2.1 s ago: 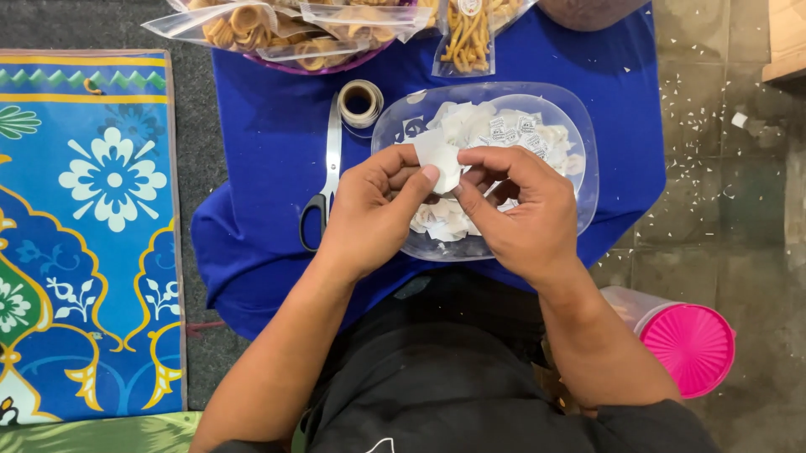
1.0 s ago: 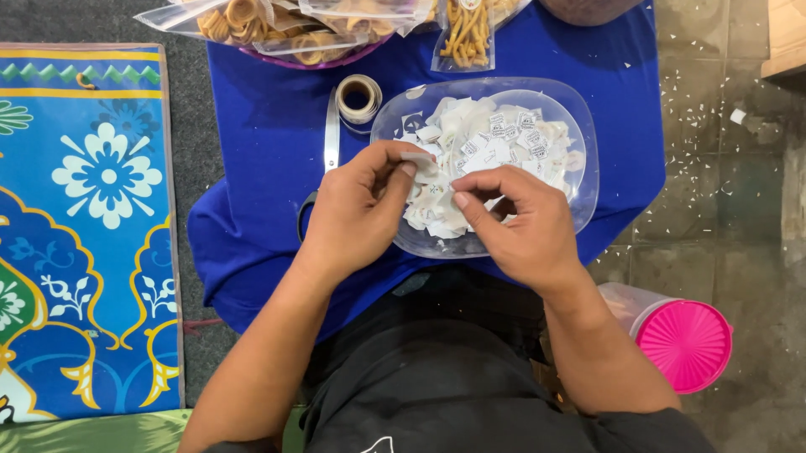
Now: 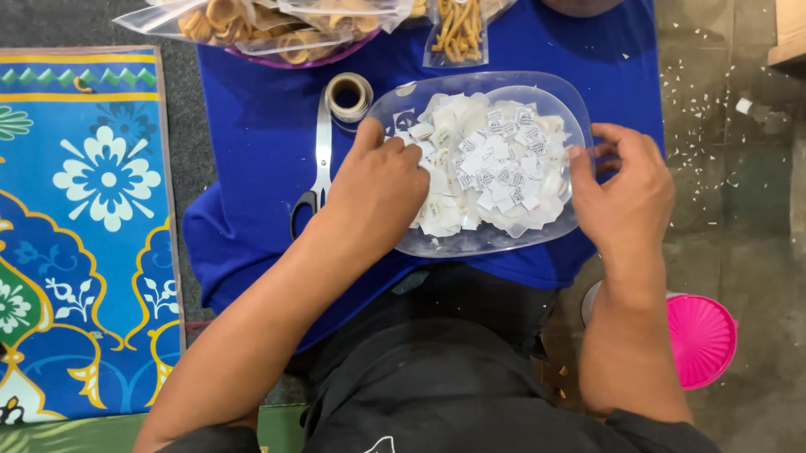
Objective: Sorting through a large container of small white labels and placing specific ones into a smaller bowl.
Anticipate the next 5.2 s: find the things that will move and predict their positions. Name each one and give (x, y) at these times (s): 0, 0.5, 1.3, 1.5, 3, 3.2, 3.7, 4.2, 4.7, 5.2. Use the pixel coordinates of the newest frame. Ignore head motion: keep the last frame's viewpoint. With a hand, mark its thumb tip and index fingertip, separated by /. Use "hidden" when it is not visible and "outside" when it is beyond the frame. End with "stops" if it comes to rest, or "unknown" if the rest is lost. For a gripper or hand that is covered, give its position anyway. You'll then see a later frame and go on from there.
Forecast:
large clear oval plastic container: (477, 164) (479, 162) (446, 176) stops
small clear round bowl: (514, 156) (514, 156) (514, 156) (514, 156) (514, 156) (514, 156) (514, 156) (514, 156) (491, 167) (588, 99)
left hand: (389, 176)/(394, 202) (384, 167)/(396, 184) (391, 181)/(395, 178) (386, 191)/(389, 186) (375, 179)/(383, 188) (368, 188)/(379, 192) (405, 191)/(407, 187) (394, 178)/(395, 172) (373, 186)/(385, 197) (367, 196)/(383, 214)
right hand: (579, 151)/(593, 131) (578, 153)/(593, 130) (552, 174)/(566, 142) (533, 164)/(552, 130) (507, 167)/(502, 152) (507, 166)/(501, 157) (457, 200)/(447, 178) (510, 153)/(525, 126) (554, 134)/(552, 137) (668, 99)/(666, 97)

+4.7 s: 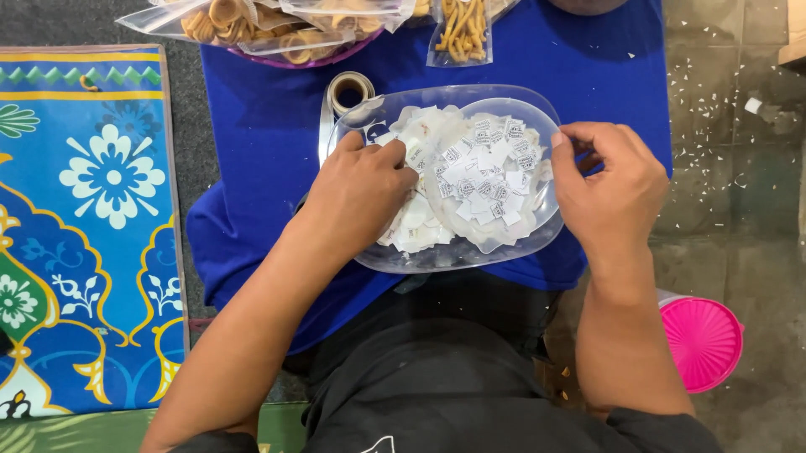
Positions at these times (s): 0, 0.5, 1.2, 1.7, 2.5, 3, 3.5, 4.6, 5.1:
small clear round bowl: (496, 170) (597, 102) (644, 127) (619, 135) stops
small white printed label: hidden hidden hidden hidden (450, 176) (652, 129) hidden hidden hidden
left hand: (377, 186)/(389, 198) (372, 196)/(387, 214) (391, 165)/(392, 174) (375, 171)/(394, 179) (410, 190)/(422, 172) (359, 182)/(383, 190) (390, 169)/(400, 176) (390, 176)/(399, 164) (403, 174)/(405, 155)
right hand: (561, 136)/(558, 139) (677, 102)/(675, 99) (714, 132)/(712, 128) (683, 119)/(698, 102) (456, 177)/(453, 175) (664, 137)/(654, 130) (470, 179)/(467, 161) (430, 185)/(429, 156) (457, 201)/(457, 191)

